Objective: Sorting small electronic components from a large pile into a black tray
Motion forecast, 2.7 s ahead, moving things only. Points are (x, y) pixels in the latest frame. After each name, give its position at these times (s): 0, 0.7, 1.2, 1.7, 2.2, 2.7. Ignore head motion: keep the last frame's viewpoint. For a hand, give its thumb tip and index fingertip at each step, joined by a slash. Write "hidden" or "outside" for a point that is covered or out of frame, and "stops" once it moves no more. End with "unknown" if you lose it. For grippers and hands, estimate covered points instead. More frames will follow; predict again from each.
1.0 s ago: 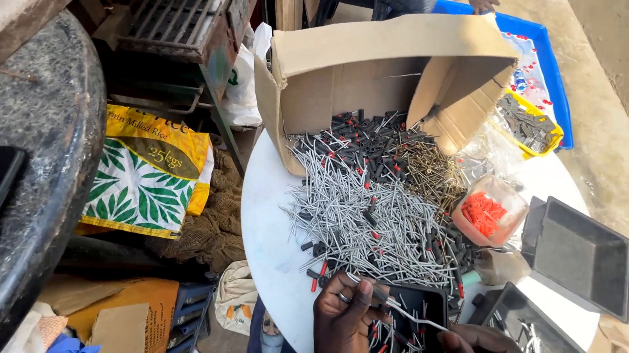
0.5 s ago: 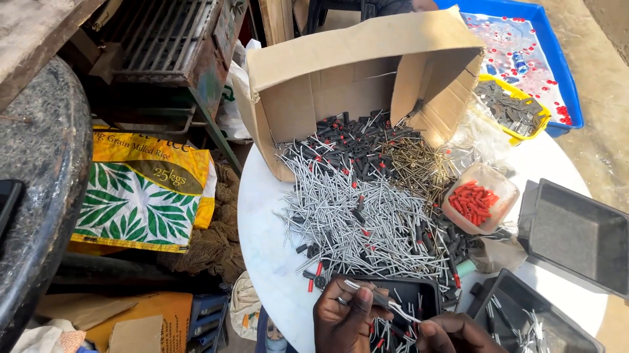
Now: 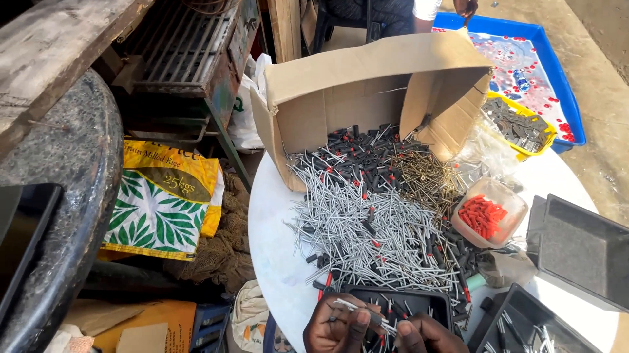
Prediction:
bunch of metal pins with black sleeves: (366, 316) (346, 308) (360, 311) (387, 309) (396, 318) (393, 318)
left hand: (367, 308)/(365, 310) (343, 299)/(344, 306) (352, 300)/(354, 306) (378, 294)/(380, 305) (393, 307)/(388, 312) (392, 303)/(387, 315)
right hand: (400, 321)/(402, 350) (377, 208)/(383, 208) (387, 199)/(384, 198) (431, 345)/(422, 334) (434, 339)/(422, 347) (416, 340)/(416, 329)

